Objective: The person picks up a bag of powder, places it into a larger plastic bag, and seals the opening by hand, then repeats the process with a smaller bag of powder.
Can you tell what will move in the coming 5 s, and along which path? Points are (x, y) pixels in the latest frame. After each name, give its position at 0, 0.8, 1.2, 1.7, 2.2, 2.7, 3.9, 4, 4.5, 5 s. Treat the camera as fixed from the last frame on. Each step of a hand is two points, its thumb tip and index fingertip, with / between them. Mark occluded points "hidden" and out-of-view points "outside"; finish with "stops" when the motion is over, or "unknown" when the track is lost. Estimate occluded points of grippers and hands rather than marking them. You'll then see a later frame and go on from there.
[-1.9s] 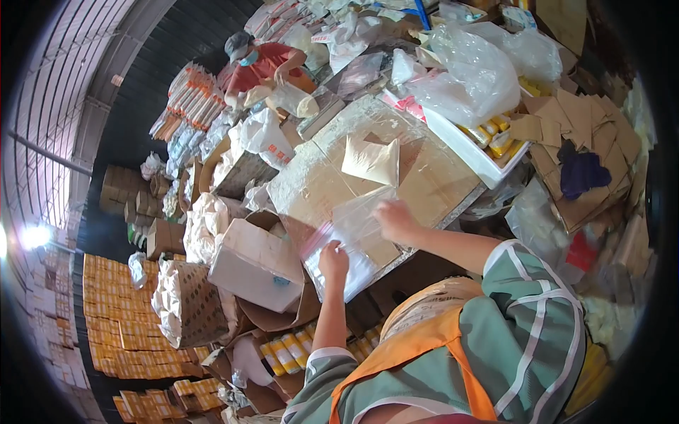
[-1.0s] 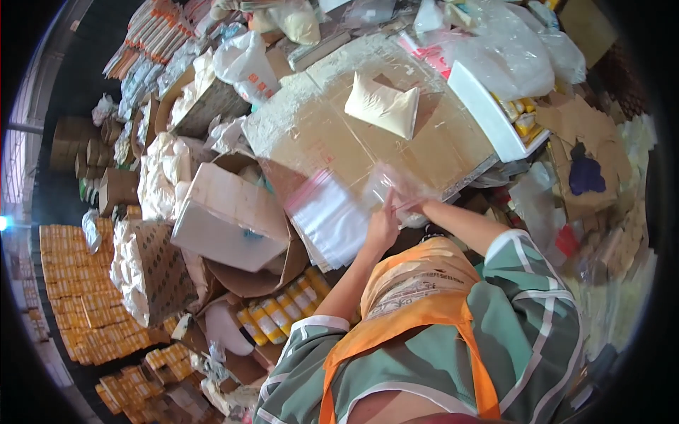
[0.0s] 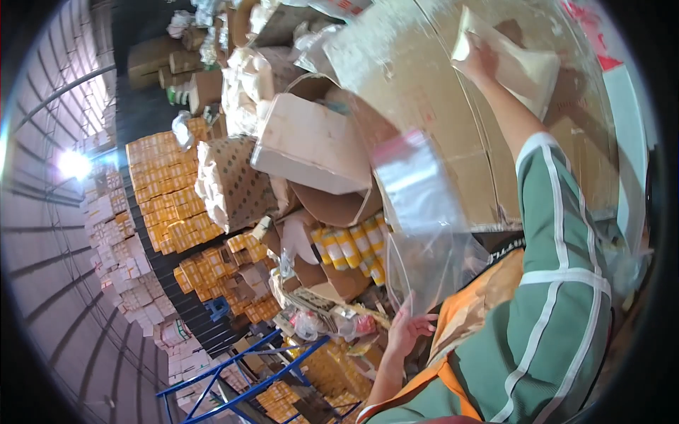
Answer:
clear zip bag with red seal: (430, 270) (407, 88) (454, 134) (439, 119) (441, 133) (444, 140) (475, 100) (471, 105) (490, 131) (489, 123)
bag of cream-colored powder: (509, 66) (515, 171) (509, 178) (505, 178) (504, 179) (501, 173) (495, 180) (496, 181) (496, 181) (496, 161)
left hand: (405, 309)/(412, 295) (437, 138)/(427, 115) (479, 170)/(476, 158) (464, 160)/(459, 137) (476, 130)/(460, 99) (466, 99)/(463, 98) (483, 147)/(488, 144) (482, 145)/(487, 143) (467, 150)/(460, 141) (468, 135)/(469, 131)
right hand: (456, 61)/(469, 31) (531, 194)/(542, 179) (523, 170)/(527, 156) (522, 183)/(520, 169) (520, 186)/(517, 171) (518, 157)/(518, 145) (512, 133)/(516, 127) (511, 127)/(515, 122) (525, 157)/(526, 159) (511, 139)/(511, 138)

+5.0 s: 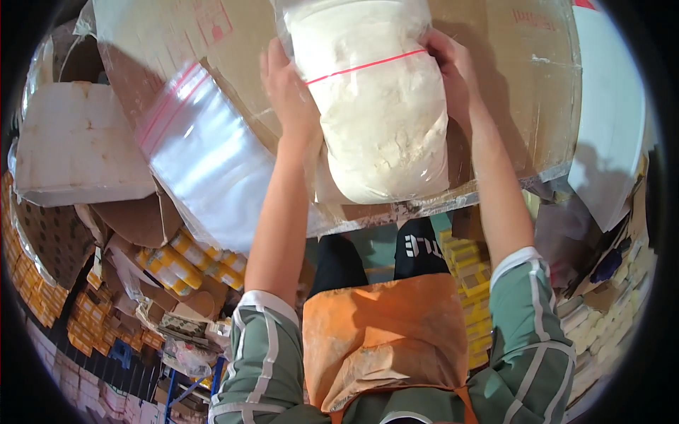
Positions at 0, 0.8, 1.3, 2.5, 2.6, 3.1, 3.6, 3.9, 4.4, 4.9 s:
clear zip bag with red seal: (359, 26) (347, 25) (361, 68) (368, 46) (416, 91) (390, 177) (397, 121) (411, 189) (417, 194) (436, 209)
bag of cream-colored powder: (373, 101) (368, 91) (371, 107) (368, 46) (416, 85) (390, 177) (397, 121) (410, 186) (406, 172) (434, 202)
left hand: (308, 54)/(311, 48) (303, 79)/(303, 70) (330, 124)/(329, 121) (369, 89)/(367, 48) (384, 138)/(366, 63) (311, 183)/(267, 110) (325, 114)/(311, 94) (299, 192)/(284, 163) (372, 220)/(361, 210) (349, 254)/(343, 249)
right hand: (408, 57)/(409, 55) (422, 58)/(424, 47) (412, 97)/(411, 97) (415, 76)/(403, 54) (450, 85)/(436, 56) (464, 119)/(453, 100) (468, 70)/(464, 70) (532, 196)/(526, 180) (494, 218)/(499, 205) (520, 193)/(526, 184)

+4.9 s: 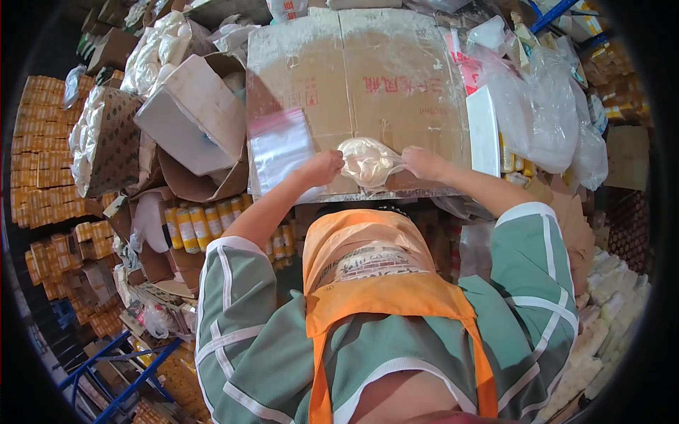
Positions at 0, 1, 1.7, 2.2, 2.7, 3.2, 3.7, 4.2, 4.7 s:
clear zip bag with red seal: (368, 164) (374, 166) (371, 169) (372, 166) (376, 168) (375, 171) (378, 171) stops
bag of cream-colored powder: (367, 161) (374, 166) (371, 168) (372, 166) (376, 168) (374, 173) (379, 172) stops
left hand: (338, 172)/(336, 173) (354, 179)/(362, 162) (341, 176)/(337, 175) (349, 177)/(355, 169) (370, 175)/(372, 168) (374, 155)/(373, 159) (386, 155)/(381, 160) (394, 163)/(390, 167) (394, 162)/(389, 162)
right hand: (404, 168)/(408, 166) (402, 164)/(404, 165) (401, 162)/(402, 161) (399, 165)/(401, 163) (393, 171)/(390, 166) (388, 158)/(392, 159) (405, 160)/(404, 157) (401, 159)/(402, 162) (400, 158)/(399, 161)

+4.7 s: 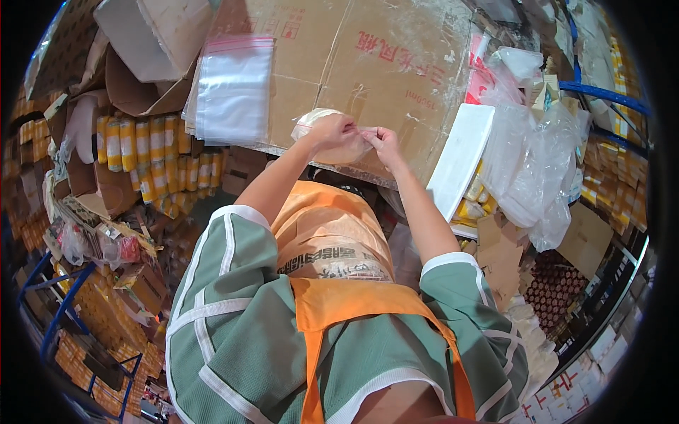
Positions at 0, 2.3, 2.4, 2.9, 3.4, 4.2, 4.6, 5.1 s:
clear zip bag with red seal: (333, 141) (328, 130) (317, 128) (325, 111) (337, 66) (332, 92) (336, 117) (334, 118)
bag of cream-colored powder: (333, 142) (330, 129) (319, 126) (327, 113) (337, 70) (331, 94) (336, 119) (334, 120)
left hand: (356, 133)/(350, 131) (277, 127)/(276, 127) (271, 126)/(270, 126) (277, 82)/(271, 83) (325, 53)/(328, 36) (335, 98)/(337, 76) (327, 80)/(322, 67) (314, 81)/(306, 77)
right hand: (365, 131)/(362, 134) (283, 126)/(285, 126) (297, 127)/(299, 126) (367, 98)/(370, 100) (352, 61)/(359, 43) (336, 96)/(344, 69) (375, 94)/(379, 93) (377, 91)/(372, 91)

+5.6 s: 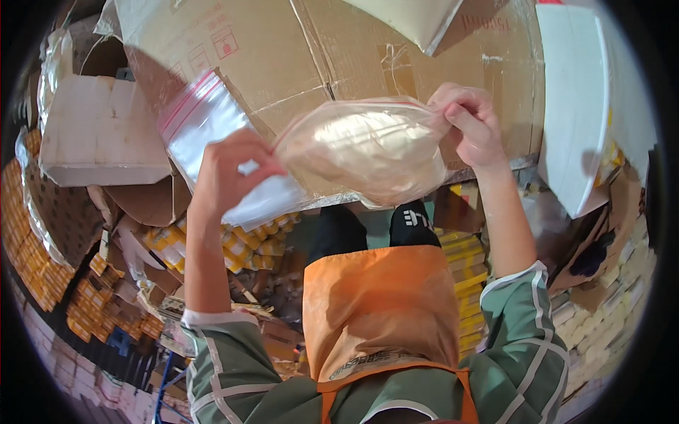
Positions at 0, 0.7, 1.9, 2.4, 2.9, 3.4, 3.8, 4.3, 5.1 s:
clear zip bag with red seal: (366, 148) (364, 127) (365, 130) (367, 133) (360, 132) (368, 124) (363, 130) (357, 129) (339, 136)
bag of cream-colored powder: (369, 151) (367, 131) (368, 133) (370, 137) (363, 135) (371, 128) (366, 133) (359, 132) (343, 140)
left hand: (278, 161)/(272, 152) (292, 96)/(290, 99) (349, 56)/(345, 54) (350, 55)/(345, 54) (335, 68)/(330, 68) (322, 83)/(320, 83) (340, 68)/(336, 67) (310, 90)/(306, 91) (274, 133)/(270, 133)
right hand: (435, 102)/(424, 104) (361, 50)/(363, 57) (361, 48)/(364, 52) (359, 49)/(363, 54) (371, 54)/(372, 59) (369, 34)/(369, 40) (358, 52)/(360, 49) (357, 45)/(360, 42) (329, 62)/(337, 55)

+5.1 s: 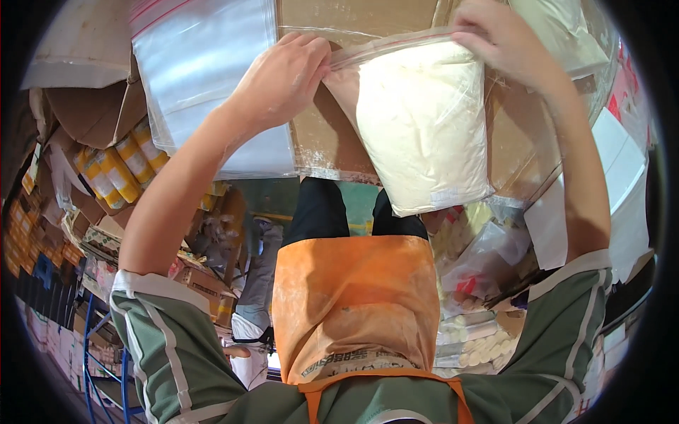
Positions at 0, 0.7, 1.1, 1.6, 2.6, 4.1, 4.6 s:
clear zip bag with red seal: (419, 117) (427, 113) (445, 115) (450, 121) (453, 105) hidden hidden
bag of cream-colored powder: (422, 124) (427, 119) (445, 119) (450, 125) (452, 110) hidden hidden
left hand: (324, 66)/(316, 63) (350, 41)/(351, 30) (389, 19)/(377, 25) (382, 22)/(370, 29) (432, 153)/(450, 118) unknown
right hand: (458, 33)/(465, 31) (435, 36)/(441, 35) (414, 20)/(419, 26) (404, 18)/(410, 21) (439, 148)/(466, 103) unknown

